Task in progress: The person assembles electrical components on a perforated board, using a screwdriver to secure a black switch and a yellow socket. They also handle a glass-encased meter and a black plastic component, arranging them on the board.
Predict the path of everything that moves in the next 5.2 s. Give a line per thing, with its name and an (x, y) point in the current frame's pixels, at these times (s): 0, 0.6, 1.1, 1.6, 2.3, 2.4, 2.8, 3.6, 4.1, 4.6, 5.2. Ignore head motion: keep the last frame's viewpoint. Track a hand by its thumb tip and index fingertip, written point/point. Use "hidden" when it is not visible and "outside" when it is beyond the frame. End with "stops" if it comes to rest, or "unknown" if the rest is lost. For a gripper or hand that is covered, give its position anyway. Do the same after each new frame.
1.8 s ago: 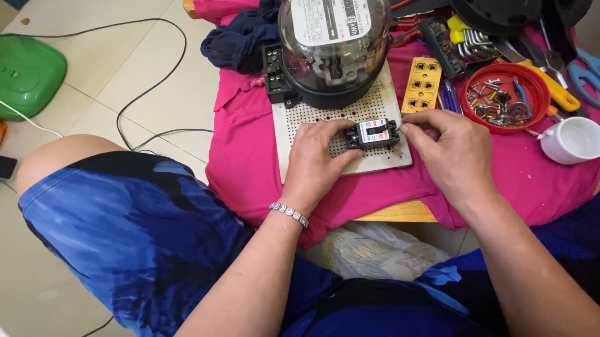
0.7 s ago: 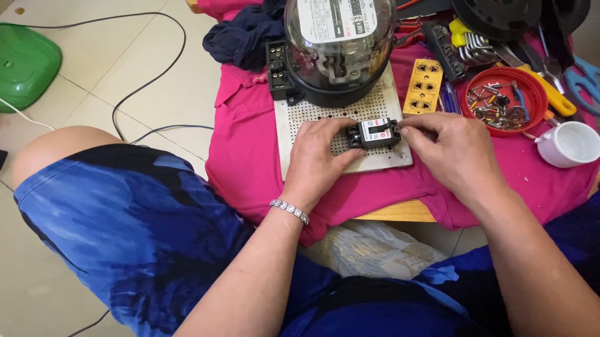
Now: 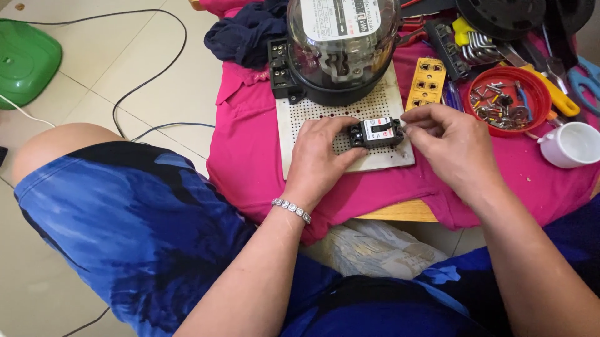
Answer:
large yellow and red screwdriver: hidden hidden (463, 181) (463, 181) (461, 141) (462, 141) (461, 142) (470, 151) (558, 94) (592, 61) (523, 62)
right hand: (414, 133)/(405, 119) (420, 134)/(412, 128) (426, 132)/(416, 124) (452, 133)/(449, 123) (446, 151)/(464, 125) (449, 150)/(465, 125) (449, 152)/(464, 125) (470, 140)/(448, 116) (493, 102)/(482, 108) (545, 64)/(543, 54) (452, 123)/(453, 117)

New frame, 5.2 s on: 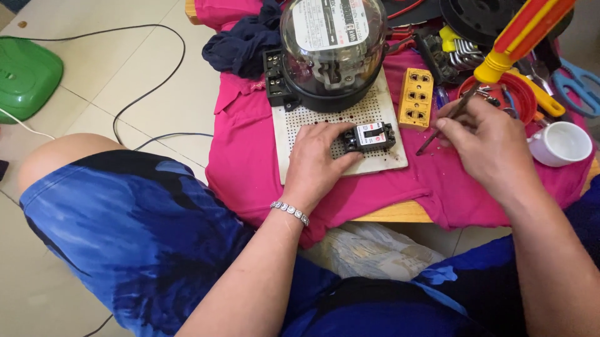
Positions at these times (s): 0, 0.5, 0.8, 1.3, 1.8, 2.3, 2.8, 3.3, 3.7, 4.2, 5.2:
large yellow and red screwdriver: (495, 66) (495, 40) (486, 45) (473, 48) (475, 46) (491, 62) (468, 47) (455, 48) (457, 49) (459, 48) (461, 36)
left hand: (356, 158)/(351, 127) (354, 158)/(350, 127) (356, 158)/(350, 127) (355, 157)/(351, 126) (356, 157)/(350, 125) (354, 159)/(352, 126) (354, 158)/(350, 126) (353, 159)/(349, 128) (353, 159)/(349, 128) (355, 158)/(348, 127) (387, 145)/(368, 100)
right hand: (441, 125)/(443, 120) (433, 98)/(432, 89) (426, 100)/(425, 89) (415, 102)/(420, 93) (423, 108)/(418, 90) (419, 117)/(417, 98) (410, 110)/(410, 98) (402, 111)/(413, 105) (405, 117)/(405, 111) (402, 121)/(400, 106) (402, 115)/(406, 110)

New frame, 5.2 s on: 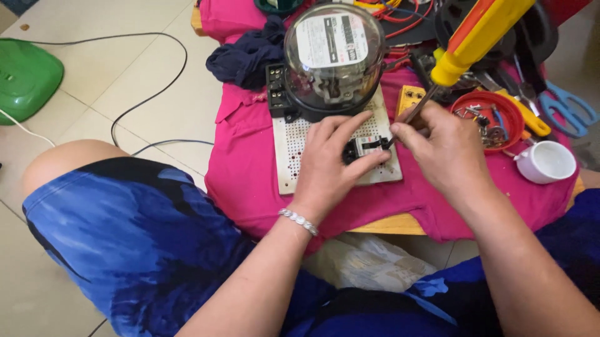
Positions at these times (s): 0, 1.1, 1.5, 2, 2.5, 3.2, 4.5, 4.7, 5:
large yellow and red screwdriver: (456, 59) (469, 58) (463, 59) (459, 55) (451, 51) (450, 58) (440, 56) (437, 60) (441, 54)
left hand: (386, 157)/(368, 114) (413, 134)/(412, 122) (410, 135)/(412, 123) (406, 137)/(409, 127) (402, 139)/(406, 121) (400, 142)/(406, 129) (396, 143)/(404, 123) (396, 145)/(406, 118) (396, 145)/(404, 124)
right hand: (399, 130)/(403, 124) (422, 110)/(408, 84) (422, 119)/(409, 63) (416, 116)/(412, 79) (407, 107)/(424, 67) (409, 116)/(421, 78) (407, 113)/(413, 72) (414, 117)/(398, 71) (404, 114)/(411, 79)

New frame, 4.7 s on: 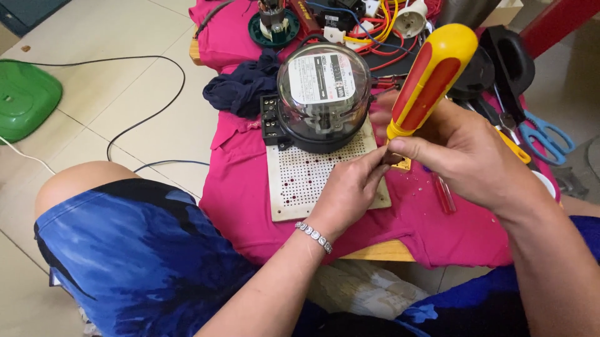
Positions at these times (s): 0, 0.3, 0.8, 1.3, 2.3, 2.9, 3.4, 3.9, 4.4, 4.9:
large yellow and red screwdriver: (419, 98) (423, 93) (422, 94) (444, 87) (421, 193) (426, 196) (421, 177) stops
left hand: (385, 172)/(394, 146) (385, 172)/(393, 152) (383, 172)/(389, 156) (391, 173)/(397, 146) (342, 197)/(341, 165) (344, 199)/(338, 171) (345, 197)/(339, 168) (347, 195)/(337, 169) (351, 196)/(338, 166) (355, 192)/(338, 166)
right hand: (400, 149)/(384, 105) (391, 145)/(396, 113) (387, 146)/(384, 111) (405, 131)/(406, 98) (425, 194)/(410, 183) (416, 164)/(408, 153) (376, 197)/(376, 157) (376, 191)/(376, 162) (390, 191)/(385, 155) (485, 160)/(487, 158)

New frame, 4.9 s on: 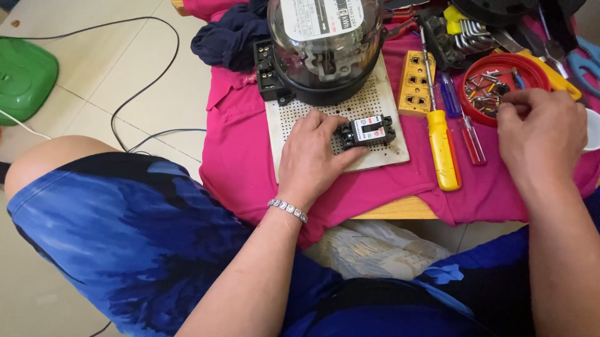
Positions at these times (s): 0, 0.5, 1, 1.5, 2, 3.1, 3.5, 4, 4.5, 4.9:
black switch with white label: (368, 131) (368, 132) (367, 134) (364, 134) (357, 142) (365, 135) stops
left hand: (363, 151)/(343, 124) (365, 150)/(343, 125) (363, 153)/(345, 128) (360, 155)/(343, 126) (347, 144)/(342, 129) (341, 134)/(344, 125) (344, 137)/(351, 130) (347, 139)/(348, 127) (338, 145)/(339, 125) (345, 147)/(338, 135)
right hand: (513, 105)/(515, 104) (511, 93)/(520, 93) (520, 72)/(509, 79) (451, 76)/(448, 83) (350, 130)/(350, 125) (369, 119)/(365, 112) (377, 119)/(371, 111) (383, 120)/(378, 113) (386, 117)/(378, 115) (401, 112)/(394, 109)

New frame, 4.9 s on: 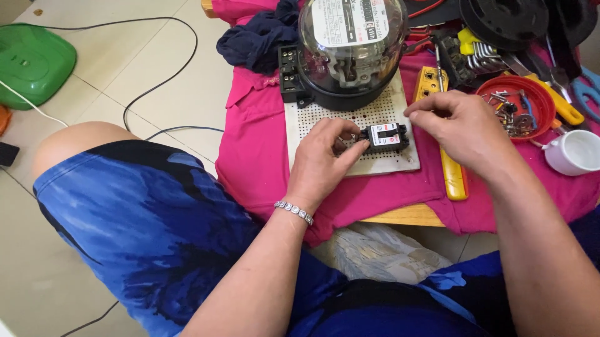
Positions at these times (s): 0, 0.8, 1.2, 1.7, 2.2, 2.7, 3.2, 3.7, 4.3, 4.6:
small dark screw: hidden hidden hidden hidden hidden hidden hidden hidden (518, 92) (489, 85)
left hand: (362, 147)/(356, 135) (357, 145)/(352, 151) (354, 140)/(351, 149) (355, 137)/(353, 143) (370, 115)/(369, 119) (394, 124)/(396, 122) (364, 118)/(366, 109) (359, 122)/(364, 112) stops
right hand: (419, 118)/(411, 115) (420, 125)/(415, 121) (417, 126)/(414, 124) (415, 126)/(411, 122) (414, 121)/(411, 116) (416, 121)/(404, 116) (537, 118)/(534, 107) (525, 135)/(535, 130) (525, 92)/(509, 86) (495, 87)/(479, 80)

